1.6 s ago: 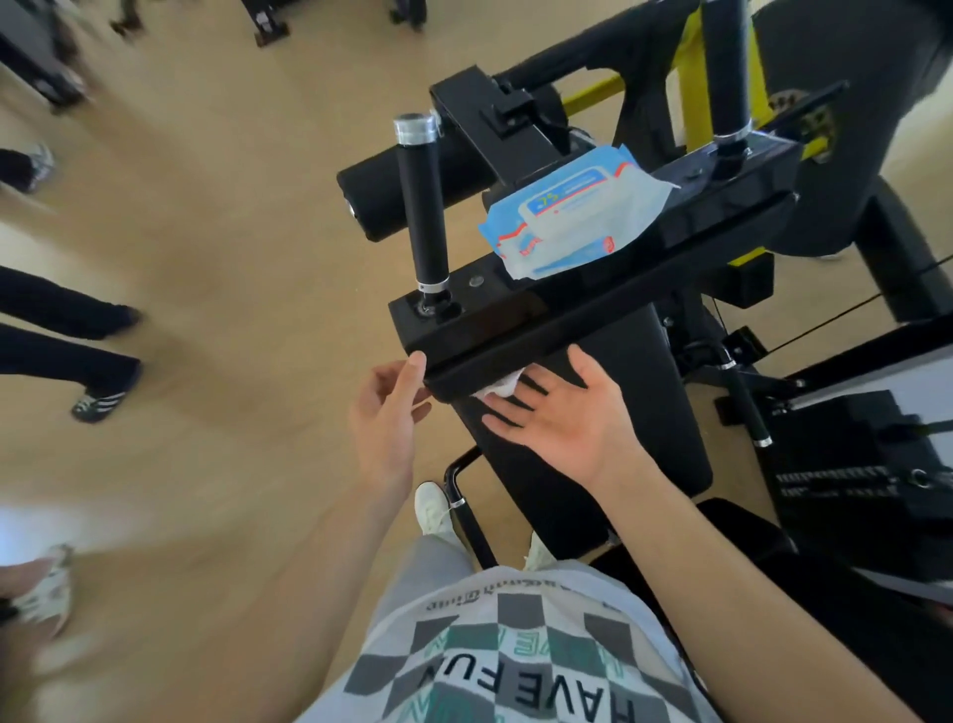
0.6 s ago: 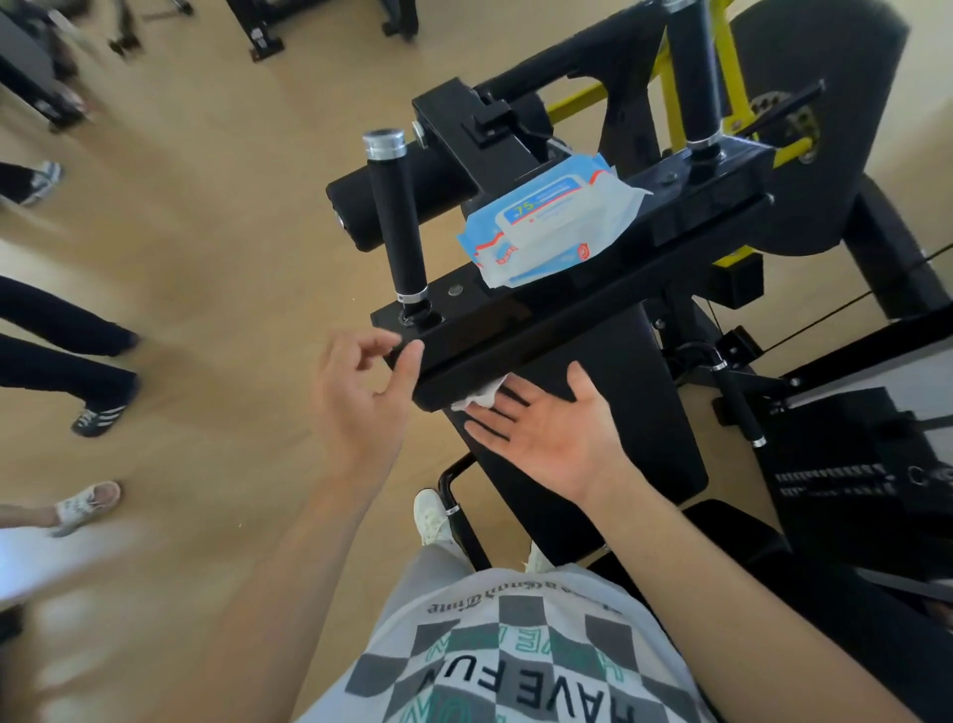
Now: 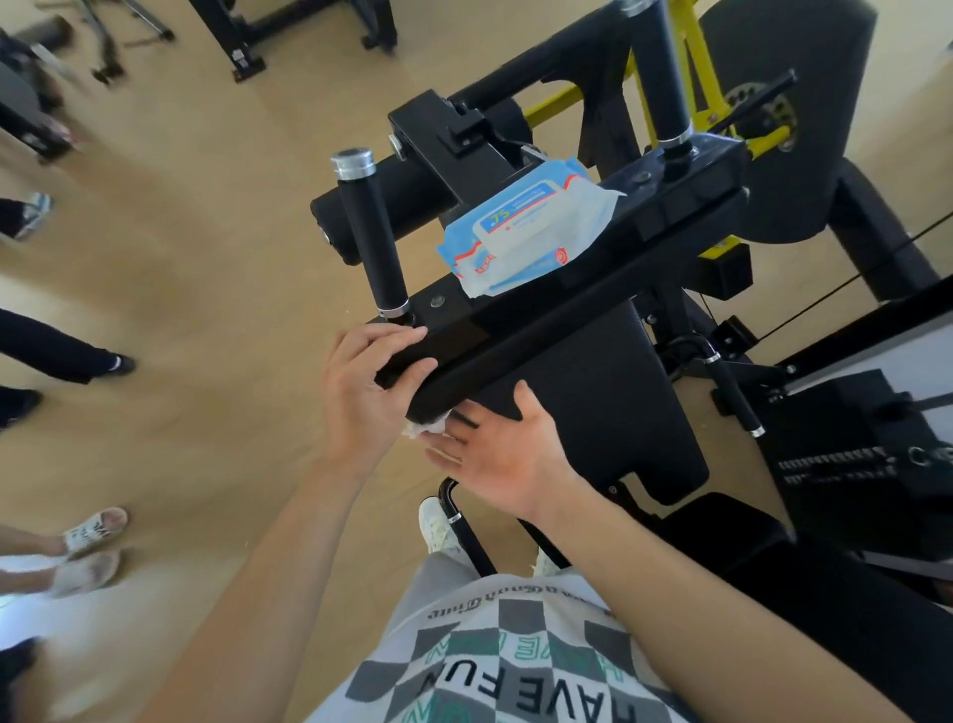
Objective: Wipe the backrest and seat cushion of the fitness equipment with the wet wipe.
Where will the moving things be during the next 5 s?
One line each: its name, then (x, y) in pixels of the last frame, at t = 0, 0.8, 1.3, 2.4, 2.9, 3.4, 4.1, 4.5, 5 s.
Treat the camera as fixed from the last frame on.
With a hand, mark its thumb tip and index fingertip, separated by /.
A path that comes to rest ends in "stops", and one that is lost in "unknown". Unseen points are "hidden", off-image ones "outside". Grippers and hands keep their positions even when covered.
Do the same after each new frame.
white wet wipe: (426, 426) (560, 347) (601, 317) (671, 276) (728, 235) (739, 231) (744, 210) (747, 198) (706, 261)
left hand: (425, 356)/(415, 329) (568, 279)/(568, 217) (557, 281)/(564, 221) (662, 249)/(689, 177) (669, 247)/(688, 182) (664, 247)/(683, 185) (663, 249)/(682, 187) (666, 248)/(684, 188) (673, 277)/(693, 251)
right hand: (522, 380)/(448, 398) (659, 327)/(579, 330) (679, 307)/(609, 302) (773, 257)/(687, 262) (804, 240)/(725, 237) (829, 192)/(728, 216) (818, 161)/(709, 187) (840, 187)/(738, 201) (751, 246)/(702, 252)

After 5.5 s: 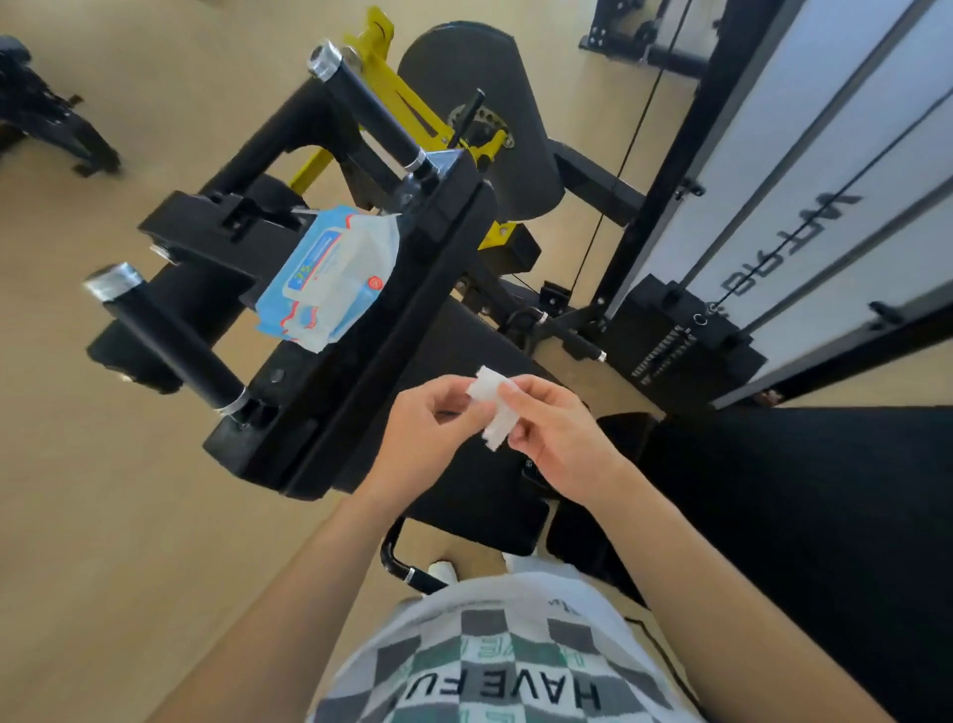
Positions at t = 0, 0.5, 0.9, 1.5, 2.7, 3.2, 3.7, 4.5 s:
white wet wipe: (494, 405) (565, 550) (794, 667) outside outside outside outside outside
left hand: (491, 402)/(494, 382) (555, 506)/(555, 524) (796, 597)/(783, 610) outside outside outside outside outside
right hand: (502, 387)/(486, 393) (611, 528)/(587, 518) (826, 656)/(810, 656) outside outside outside outside outside

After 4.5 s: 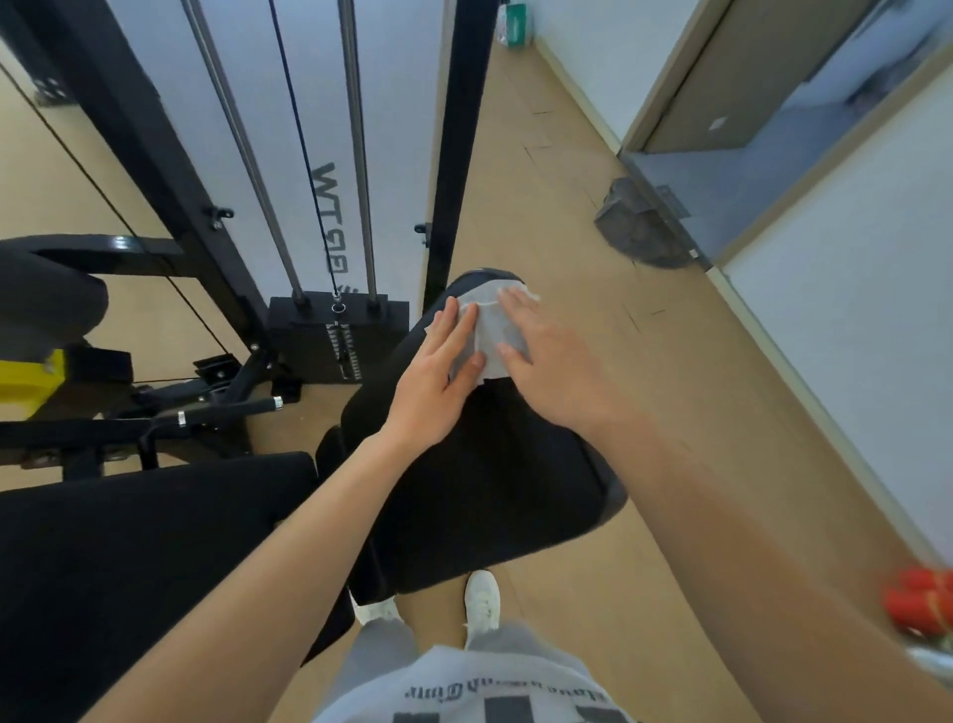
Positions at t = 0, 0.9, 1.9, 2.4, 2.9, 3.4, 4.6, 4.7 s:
white wet wipe: (490, 325) (396, 372) (341, 423) (323, 445) (324, 458) (332, 439) (390, 371) (402, 359)
left hand: (479, 354)/(467, 303) (388, 378)/(385, 353) (337, 437)/(338, 421) (312, 455)/(314, 449) (318, 460)/(320, 450) (324, 442)/(333, 431) (387, 378)/(385, 354) (398, 365)/(398, 341)
right hand: (506, 338)/(507, 283) (411, 354)/(419, 337) (342, 425)/(356, 407) (325, 447)/(335, 434) (316, 458)/(326, 447) (332, 440)/(337, 434) (399, 344)/(400, 335) (410, 328)/(414, 323)

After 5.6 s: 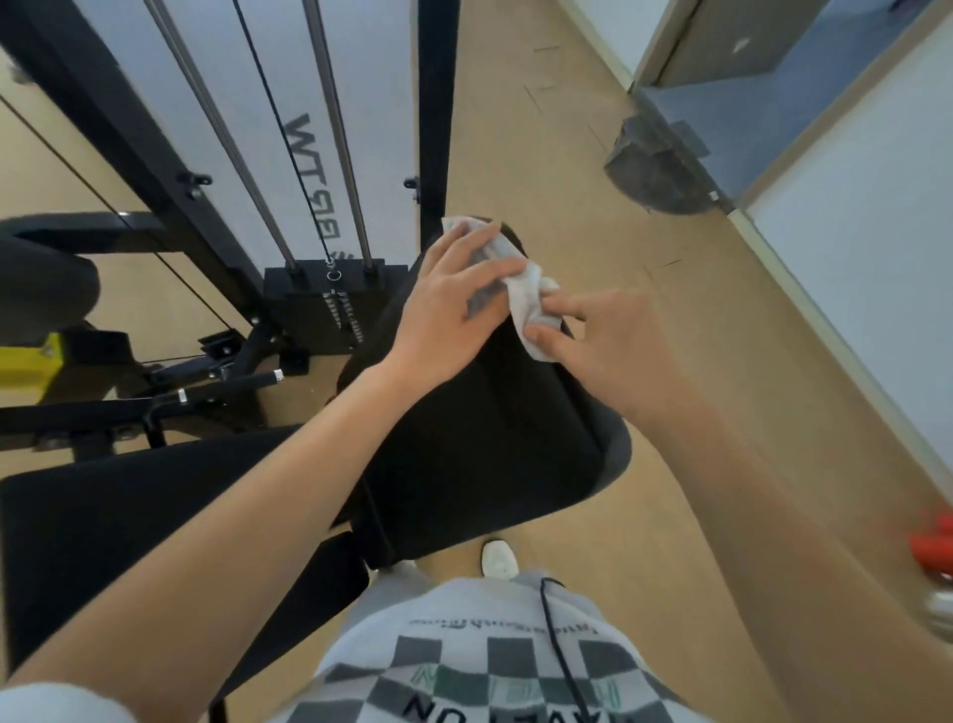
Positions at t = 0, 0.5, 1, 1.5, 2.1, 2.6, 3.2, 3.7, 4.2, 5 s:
white wet wipe: (509, 280) (584, 421) (599, 467) (555, 513) (533, 509) (467, 534) (407, 555) (402, 561) (380, 566) (400, 560)
left hand: (510, 295)/(519, 265) (569, 444)/(568, 403) (599, 477)/(570, 454) (528, 527)/(523, 525) (518, 519)/(515, 509) (455, 546)/(460, 538) (399, 554)/(398, 558) (386, 571)/(384, 575) (377, 562)/(378, 568) (390, 565)/(386, 563)
right hand: (530, 325)/(533, 313) (624, 439)/(614, 411) (618, 463)/(625, 433) (577, 509)/(569, 502) (544, 522)/(552, 514) (496, 533)/(492, 524) (413, 569)/(424, 566) (412, 562)/(419, 568) (393, 565)/(393, 575) (407, 568)/(403, 578)

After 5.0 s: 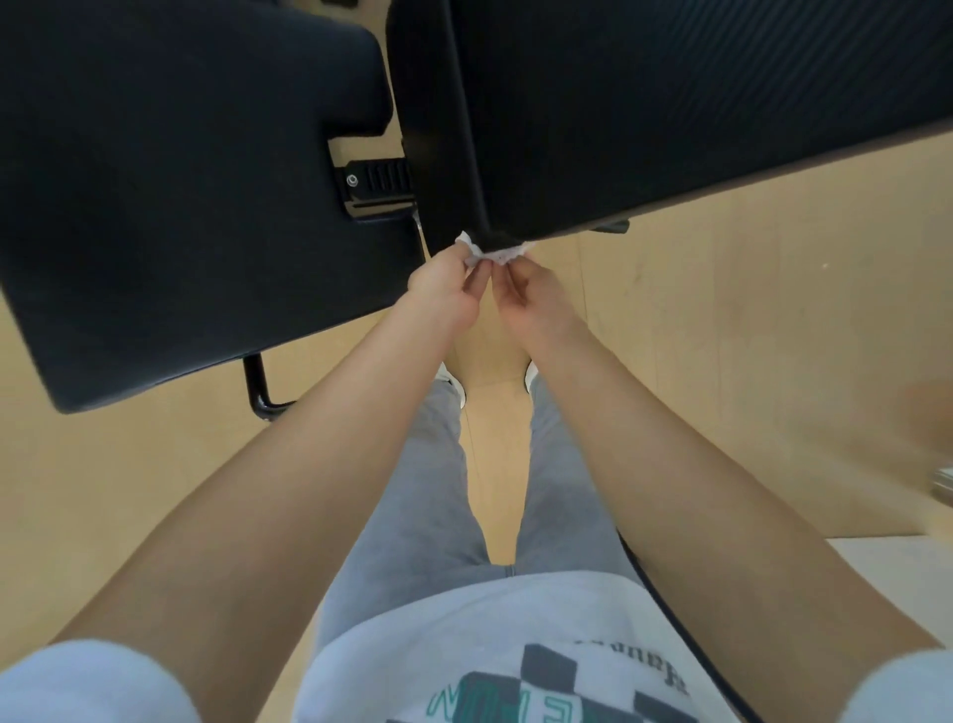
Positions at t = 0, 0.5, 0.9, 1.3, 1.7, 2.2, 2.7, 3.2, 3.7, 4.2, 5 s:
white wet wipe: (491, 252) (610, 215) (828, 152) outside hidden hidden outside hidden outside hidden outside
left hand: (478, 252)/(468, 254) (597, 222)/(586, 209) (823, 144)/(788, 120) outside unknown
right hand: (500, 264)/(490, 277) (635, 239)/(632, 221) (833, 181)/(861, 166) outside unknown

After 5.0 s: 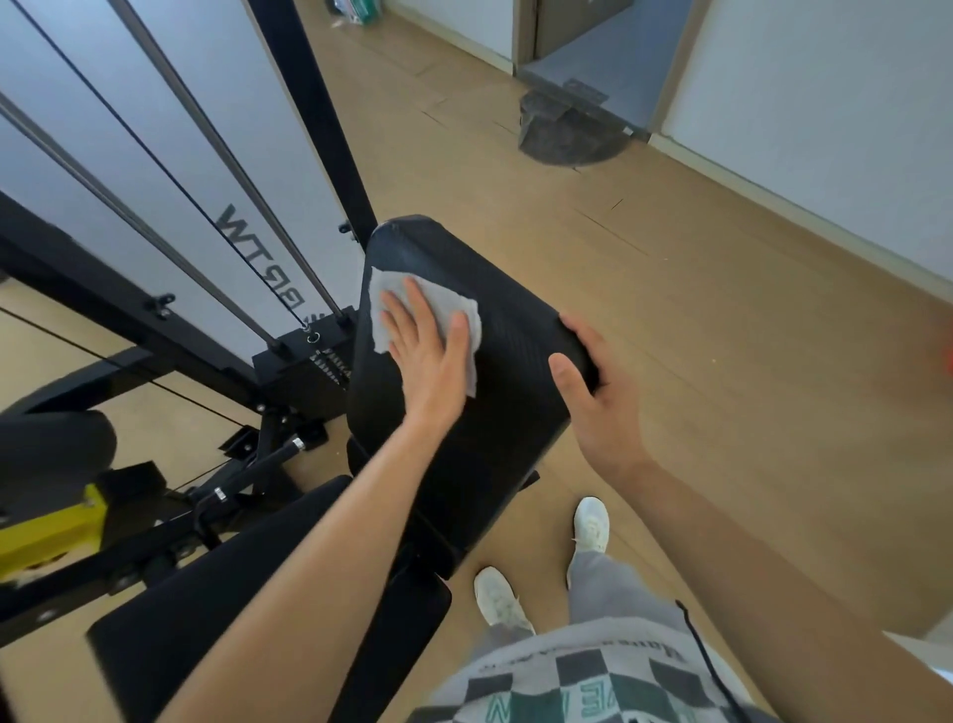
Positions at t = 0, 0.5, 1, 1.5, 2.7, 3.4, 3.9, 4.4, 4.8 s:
white wet wipe: (427, 325) (482, 322) (407, 278) (490, 320) (407, 378) (399, 388) (451, 414) (410, 436) (439, 413)
left hand: (459, 309)/(403, 280) (533, 339)/(470, 285) (447, 260)/(387, 227) (559, 329)/(500, 281) (426, 362)/(384, 352) (421, 374)/(383, 357) (486, 409)/(432, 382) (425, 417)/(388, 409) (470, 401)/(421, 381)
right hand: (554, 354)/(558, 319) (572, 352)/(569, 319) (582, 353)/(562, 321) (586, 350)/(564, 326) (536, 415)/(549, 391) (535, 414)/(550, 390) (535, 417)/(551, 398) (535, 415)/(551, 392) (513, 463)/(536, 428)

